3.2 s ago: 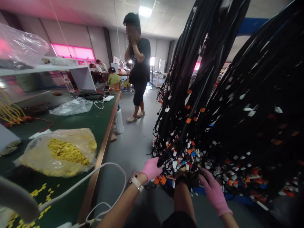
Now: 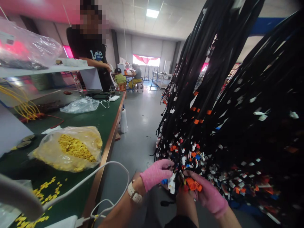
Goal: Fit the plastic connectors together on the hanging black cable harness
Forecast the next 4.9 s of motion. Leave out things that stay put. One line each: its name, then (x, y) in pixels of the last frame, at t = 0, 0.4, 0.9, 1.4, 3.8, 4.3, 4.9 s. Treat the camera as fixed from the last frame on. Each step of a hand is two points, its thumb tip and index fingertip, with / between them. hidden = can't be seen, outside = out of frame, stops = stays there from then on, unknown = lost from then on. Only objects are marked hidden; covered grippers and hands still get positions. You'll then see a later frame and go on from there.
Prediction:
black cable harness end with blue and orange connectors: (183, 183) (188, 182) (181, 170) (178, 171) (179, 173) (178, 173) (178, 170)
small yellow plastic connector inserts: hidden hidden hidden hidden hidden (87, 145) (166, 188)
left hand: (172, 176)/(176, 166) (168, 170)/(166, 167) (172, 174)/(176, 163) (173, 177)/(174, 167) unknown

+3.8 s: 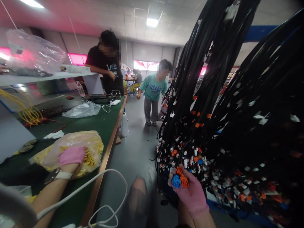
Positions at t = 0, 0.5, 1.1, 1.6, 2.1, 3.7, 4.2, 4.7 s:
black cable harness end with blue and orange connectors: (180, 179) (179, 178) (179, 176) (182, 172) (180, 171) (178, 174) stops
small yellow plastic connector inserts: hidden (87, 150) (166, 195) (168, 179) (166, 176) (165, 178) (171, 176) (172, 176)
right hand: (182, 169)/(182, 165) (182, 170)/(183, 166) (175, 183)/(179, 174) (178, 176)/(183, 165) (179, 172)/(184, 166) unknown

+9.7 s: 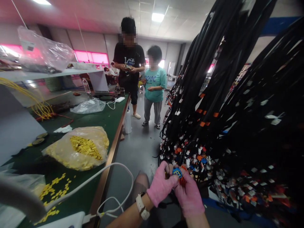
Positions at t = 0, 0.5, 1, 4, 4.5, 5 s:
small yellow plastic connector inserts: (176, 172) (164, 178) (159, 164) (178, 177) (177, 178) (173, 179)
left hand: (176, 177)/(168, 174) (168, 164)/(166, 170) (161, 157)/(161, 155) (177, 180)/(180, 175) (177, 185)/(181, 178) (176, 185)/(177, 182)
right hand: (171, 179)/(172, 167) (175, 173)/(178, 163) (184, 166)/(176, 161) unknown

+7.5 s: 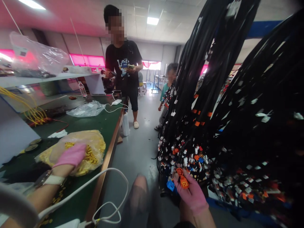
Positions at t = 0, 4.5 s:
black cable harness end with blue and orange connectors: (178, 181) (177, 190)
right hand: (182, 171)/(181, 166) (178, 198)/(177, 180)

